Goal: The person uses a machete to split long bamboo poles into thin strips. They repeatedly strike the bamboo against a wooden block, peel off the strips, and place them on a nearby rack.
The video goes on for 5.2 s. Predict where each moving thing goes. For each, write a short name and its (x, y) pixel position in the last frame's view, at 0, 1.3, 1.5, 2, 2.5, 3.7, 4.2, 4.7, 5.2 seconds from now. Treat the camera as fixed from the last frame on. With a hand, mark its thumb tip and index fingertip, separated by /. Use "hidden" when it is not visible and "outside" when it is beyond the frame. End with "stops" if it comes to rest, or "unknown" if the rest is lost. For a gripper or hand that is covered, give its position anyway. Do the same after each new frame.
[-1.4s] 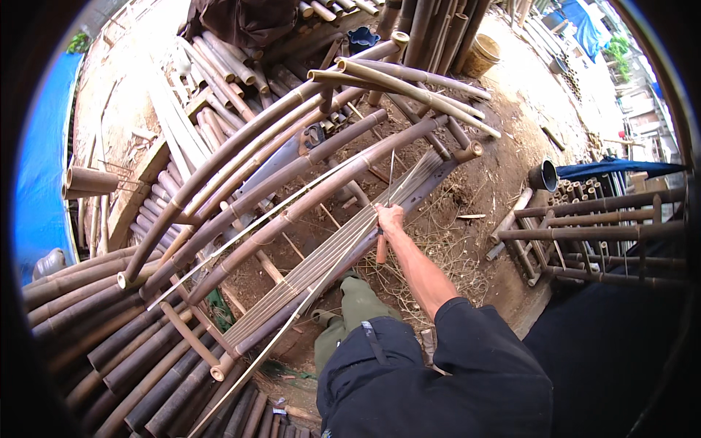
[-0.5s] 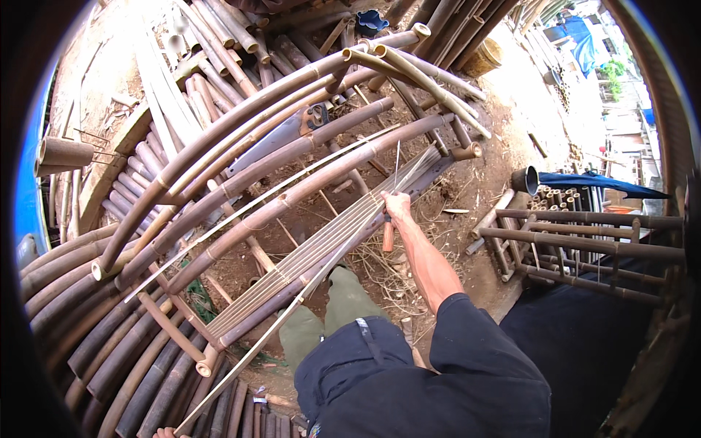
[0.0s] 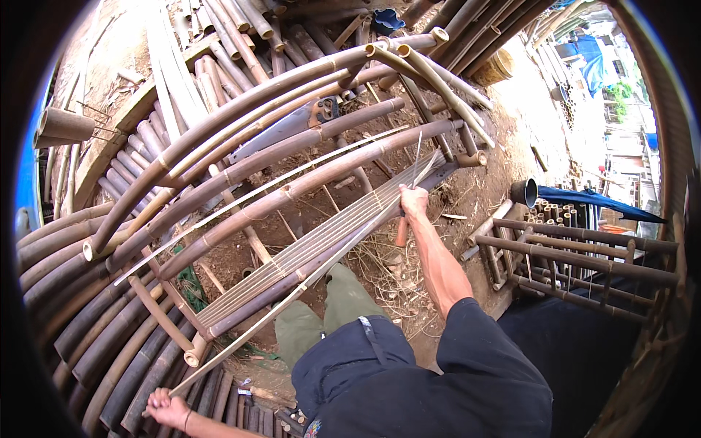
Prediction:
machete with wooden handle: (415, 172) (287, 265) (287, 263) (326, 237) (350, 229) (378, 293) (424, 344) (465, 397) (491, 420)
thin bamboo strip: (323, 269) (258, 291) (255, 290) hidden hidden hidden hidden hidden hidden
thin bamboo strip: (248, 196) (248, 196) (248, 196) (248, 196) (273, 187) (291, 318) (379, 411) (502, 427) (507, 425)
left hand: (142, 397)/(151, 402) (221, 294)/(210, 307) (218, 296)/(209, 309) (256, 290)/(237, 282) (250, 209)/(241, 199) (302, 360)/(266, 356) unknown
right hand: (401, 186)/(403, 195) (296, 283)/(299, 267) (300, 284)/(301, 264) (340, 270)/(335, 251) (358, 256)/(361, 239) (386, 338)/(388, 324) (413, 375)/(426, 362) (452, 411)/(448, 407) (475, 434)/(474, 428)

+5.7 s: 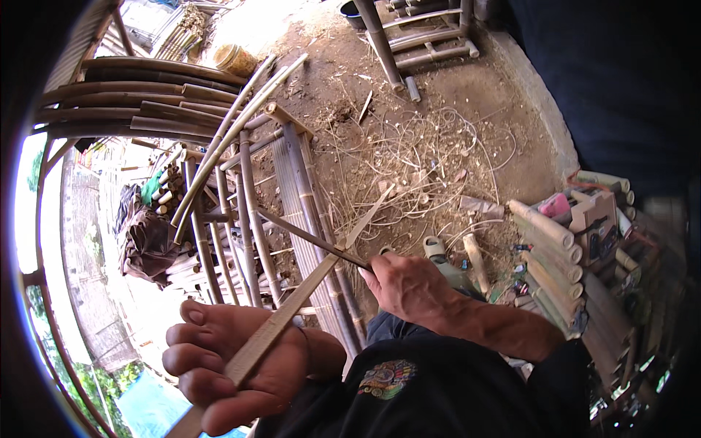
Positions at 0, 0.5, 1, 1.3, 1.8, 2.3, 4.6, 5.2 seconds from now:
machete with wooden handle: (323, 244) (286, 244) (386, 203) (381, 191) (352, 190) (385, 188) (404, 176) (266, 213)
thin bamboo strip: (314, 278) (280, 269) (289, 214) (334, 195) (355, 190) (354, 184) (376, 286) (291, 231)
left hand: (217, 436)/(238, 380) (145, 379)/(177, 342) (153, 260)/(191, 242) (293, 202)/(302, 188) (316, 179)/(327, 181) (310, 173)/(325, 172) (359, 284)/(374, 278) (305, 314)/(311, 304)
right hand: (367, 280)/(382, 280) (325, 273)/(334, 268) (395, 213)/(404, 219) (389, 198)/(394, 194) (373, 199)/(380, 200) (397, 204)/(398, 207) (390, 199)/(392, 204) (288, 230)/(301, 208)

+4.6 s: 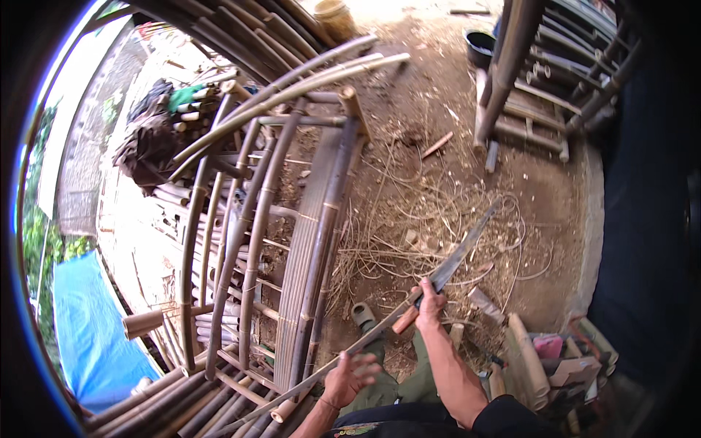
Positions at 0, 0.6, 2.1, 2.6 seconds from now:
machete with wooden handle: (451, 263) (288, 257) (346, 65) (280, 166)
thin bamboo strip: (356, 347) (277, 296) (304, 318) (260, 266)
left hand: (345, 354)/(362, 350) (276, 370)/(287, 361) (238, 415)/(240, 413) (243, 379)/(248, 365)
right hand: (423, 278)/(421, 282) (306, 297)/(336, 280) (364, 152)/(443, 161) (280, 229)/(340, 223)

